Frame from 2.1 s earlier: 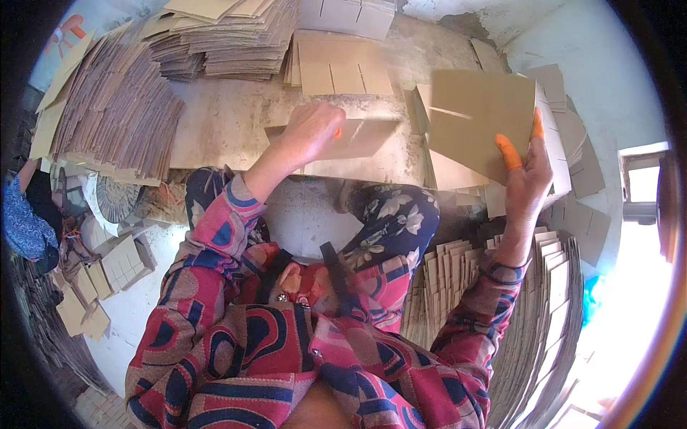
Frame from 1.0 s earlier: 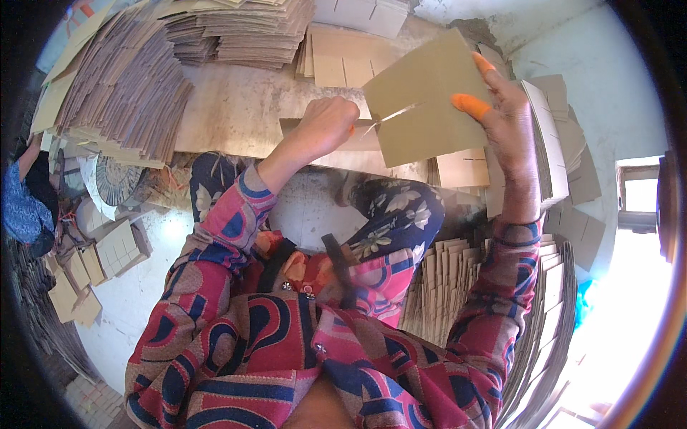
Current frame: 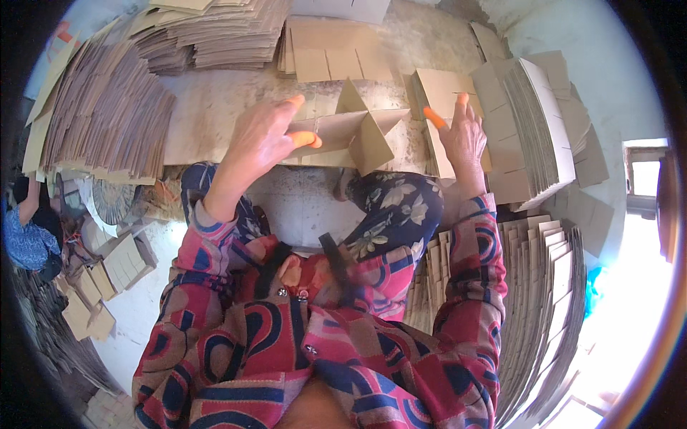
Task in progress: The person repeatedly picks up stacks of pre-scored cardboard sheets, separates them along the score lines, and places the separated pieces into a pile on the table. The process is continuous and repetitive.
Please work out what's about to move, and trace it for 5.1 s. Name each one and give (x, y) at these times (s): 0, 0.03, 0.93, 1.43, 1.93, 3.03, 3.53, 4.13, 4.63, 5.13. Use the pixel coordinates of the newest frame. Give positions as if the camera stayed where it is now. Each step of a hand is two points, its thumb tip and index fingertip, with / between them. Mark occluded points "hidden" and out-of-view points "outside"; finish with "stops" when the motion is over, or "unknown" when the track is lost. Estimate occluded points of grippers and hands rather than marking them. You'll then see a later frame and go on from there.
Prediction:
long two-slot cardboard strip: (335, 131) (335, 131) (333, 132) (332, 135) (326, 137) (331, 126) (338, 144) (338, 138) outside outside
single-slot cardboard piece: (364, 127) (364, 126) (366, 129) (375, 161) (375, 164) (367, 103) (362, 118) (350, 139) outside outside
single-slot cardboard piece: (444, 91) (444, 91) (476, 127) (379, 111) (319, 115) (289, 129) (307, 157) (304, 147) outside outside
left hand: (311, 141)/(297, 102) (309, 143)/(295, 103) (301, 137)/(293, 121) (311, 129)/(311, 126) (312, 128)/(312, 126) (320, 137)/(317, 120) (309, 133)/(324, 87) (315, 145)/(325, 128) (260, 71)/(261, 49) (217, 6)/outside
right hand: (428, 115)/(466, 93) (429, 128)/(465, 108) (475, 142)/(490, 124) (462, 77)/(480, 23) (415, 69)/(423, 11) (349, 154)/(357, 97) (380, 132)/(375, 94) (385, 149)/(374, 132) (445, 122)/(456, 87) (434, 160)/(435, 139)

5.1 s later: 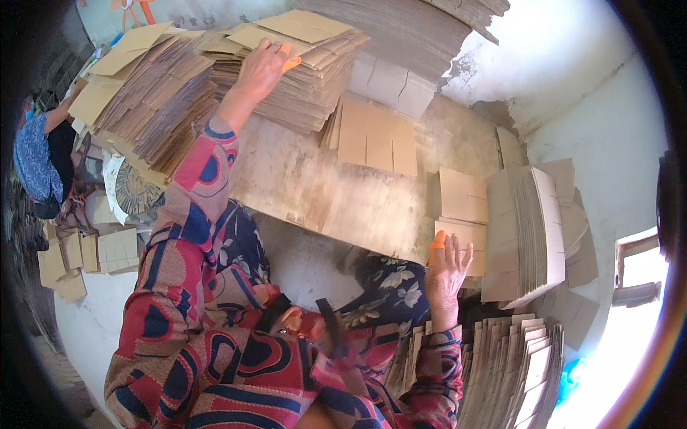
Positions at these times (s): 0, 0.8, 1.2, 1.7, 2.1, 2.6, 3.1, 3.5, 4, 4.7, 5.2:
single-slot cardboard piece: (306, 27) (308, 40) (297, 44) (289, 50) hidden hidden hidden hidden hidden hidden hidden
long two-slot cardboard strip: (377, 137) (377, 137) (377, 137) (377, 137) (380, 138) (386, 125) (385, 138) (391, 208) (383, 207) (381, 202) (382, 202)
single-slot cardboard piece: (467, 242) (467, 242) (467, 242) (464, 244) (473, 216) (486, 207) (493, 220) (511, 218) (451, 201) (440, 195) (413, 197)
left hand: (293, 62)/(287, 50) (288, 54)/(296, 42) (283, 59)/(291, 44) (358, 150)/(357, 128) (374, 173)/(373, 155) (377, 137)/(379, 133) (378, 131)/(385, 125) (369, 195)/(371, 194) (368, 200)/(368, 199) stops
right hand: (438, 253)/(443, 235) (426, 262)/(459, 258) (447, 263)/(451, 261) (476, 263)/(491, 250) (488, 250)/(505, 237) (495, 242)/(511, 230) (506, 255)/(525, 241) (538, 250)/(558, 235) (490, 215)/(504, 195) (478, 196)/(489, 172) (434, 197)/(440, 179)

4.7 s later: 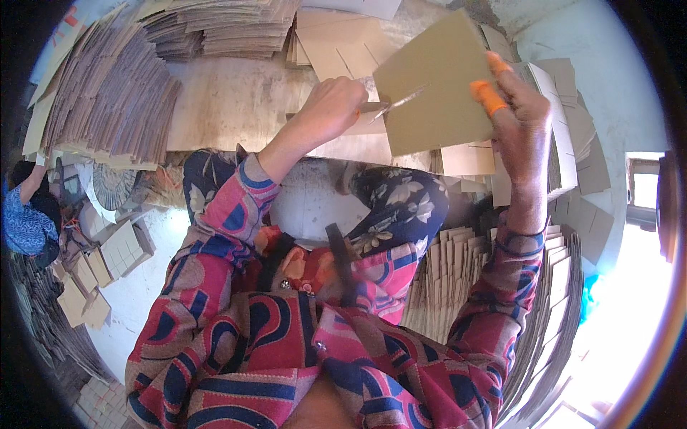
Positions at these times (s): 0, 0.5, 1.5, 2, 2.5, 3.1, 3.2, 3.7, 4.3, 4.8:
long two-slot cardboard strip: (365, 109) (366, 110) (372, 115) (361, 123) (341, 127) (338, 129) (339, 124) (352, 121) (344, 154) outside
single-slot cardboard piece: (435, 86) (402, 95) (385, 119) (385, 118) (381, 143) (386, 162) (386, 163) (387, 101) (364, 162) outside
single-slot cardboard piece: (447, 74) (447, 74) (447, 74) (464, 84) (423, 48) (338, 102) (329, 115) (333, 138) (309, 153) outside
left hand: (350, 110)/(351, 109) (355, 112)/(351, 107) (360, 131)/(354, 111) (334, 134)/(325, 100) (320, 134)/(313, 115) (318, 125)/(320, 121) (321, 126)/(322, 122) (330, 130)/(329, 118) (319, 133)/(314, 95) (274, 29)/(269, 21)
right hand: (481, 86)/(489, 60) (427, 93)/(430, 72) (441, 105)/(471, 95) (466, 103)/(471, 108) (521, 89)/(531, 49) (451, 103)/(451, 53) (423, 112)/(422, 63) (357, 144)/(390, 95) (386, 149)/(373, 137) (436, 54)/(440, 13)

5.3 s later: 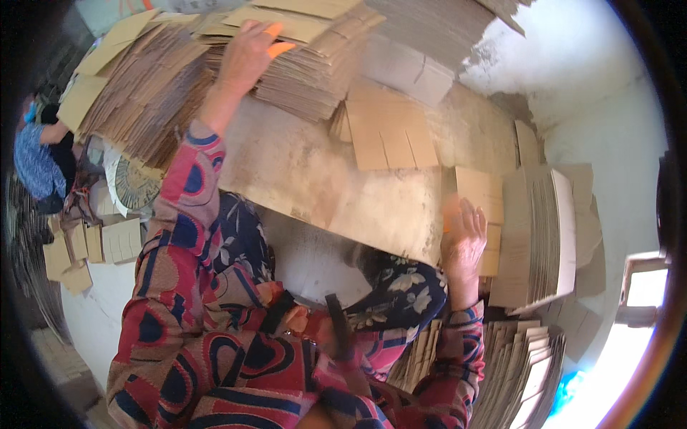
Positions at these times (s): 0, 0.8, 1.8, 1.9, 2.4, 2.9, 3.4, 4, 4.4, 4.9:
long two-slot cardboard strip: (284, 19) (271, 29) stops
single-slot cardboard piece: (317, 8) (296, 11) stops
long two-slot cardboard strip: (391, 135) (391, 135) (391, 135) (405, 148) (386, 195) (379, 200) (377, 199) (381, 196) stops
single-slot cardboard piece: (480, 193) (480, 193) (492, 190) (498, 183) (504, 229) (471, 236) (461, 222) (405, 215) (416, 205) (416, 196)
single-slot cardboard piece: hidden hidden (473, 195) (473, 195) (473, 195) (473, 195) (473, 195) (473, 195) (473, 195) (484, 182)
left hand: (288, 43)/(282, 26) (289, 55)/(291, 32) (382, 139)/(382, 130) (374, 153)/(371, 143) (360, 197)/(367, 188) (354, 197)/(363, 188) (356, 196)/(363, 187) (356, 197)/(363, 189) (356, 211)/(357, 181) (346, 211)/(348, 184)
right hand: (453, 214)/(457, 195) (450, 205)/(471, 207) (472, 204)/(483, 192) (487, 205)/(506, 185) (530, 210)/(566, 164) (506, 203)/(531, 150) (500, 192)/(519, 134) (420, 218)/(425, 175) (462, 192)/(496, 177) (466, 197)/(474, 198)

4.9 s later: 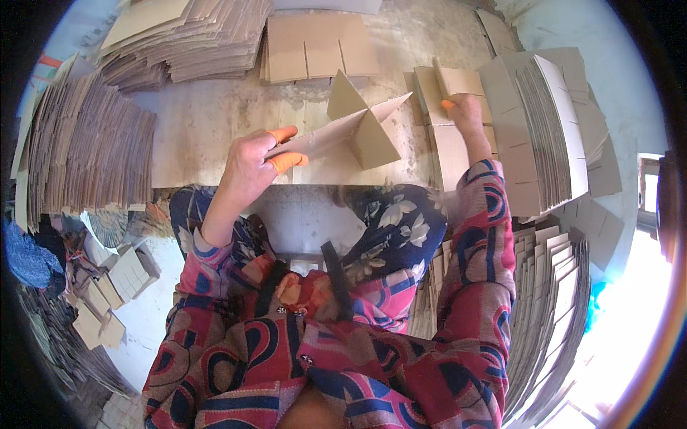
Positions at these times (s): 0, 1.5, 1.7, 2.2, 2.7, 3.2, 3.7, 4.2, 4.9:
long two-slot cardboard strip: (338, 130) (299, 149) (307, 145) (305, 162) (297, 161) (290, 173) (310, 173) hidden (123, 6)
single-slot cardboard piece: (363, 121) (363, 182) (352, 122) (344, 137) (311, 166) (303, 174) (327, 170) hidden outside
single-slot cardboard piece: (456, 83) (271, 185) (291, 173) (298, 188) (287, 190) (269, 200) (277, 200) hidden (107, 31)
left hand: (298, 161)/(291, 131) (308, 143)/(305, 133) (308, 146)/(304, 133) (303, 154)/(283, 98) (297, 150)/(288, 131) (298, 156)/(283, 106) (298, 163)/(301, 158) (131, 6)/outside (170, 16)/outside
right hand: (443, 103)/(452, 102) (370, 144)/(354, 113) (349, 165)/(343, 148) (334, 150)/(373, 123) (347, 175)/(345, 146) (340, 177)/(327, 138) (365, 164)/(342, 145) (373, 175)/(368, 154) (394, 171)/(395, 158)

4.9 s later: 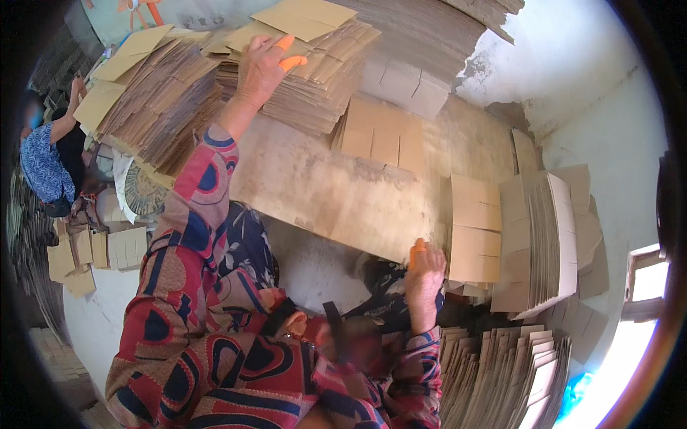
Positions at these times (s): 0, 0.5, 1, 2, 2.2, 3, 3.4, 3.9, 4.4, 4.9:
single-slot cardboard piece: (305, 17) (306, 24) (328, 19) (318, 16) (318, 16) (318, 16) (318, 16) (318, 16) hidden hidden
single-slot cardboard piece: (252, 38) (259, 43) (277, 25) hidden hidden hidden hidden hidden hidden hidden
left hand: (295, 59)/(292, 37) (292, 47)/(261, 37) (328, 42)/(318, 28) (257, 91)/(244, 95) (282, 135)/(284, 132) (294, 124)/(287, 123) (306, 118)/(295, 117) (291, 111)/(286, 116) (338, 168)/(339, 162) (376, 183)/(377, 173)
right hand: (416, 252)/(420, 242) (442, 252)/(448, 244) (440, 252)/(446, 246) (400, 211)/(430, 185) (328, 137)/(356, 81) (319, 83)/(334, 44) (324, 90)/(342, 48) (334, 88)/(354, 57) (442, 250)/(484, 247) (440, 258)/(461, 260)

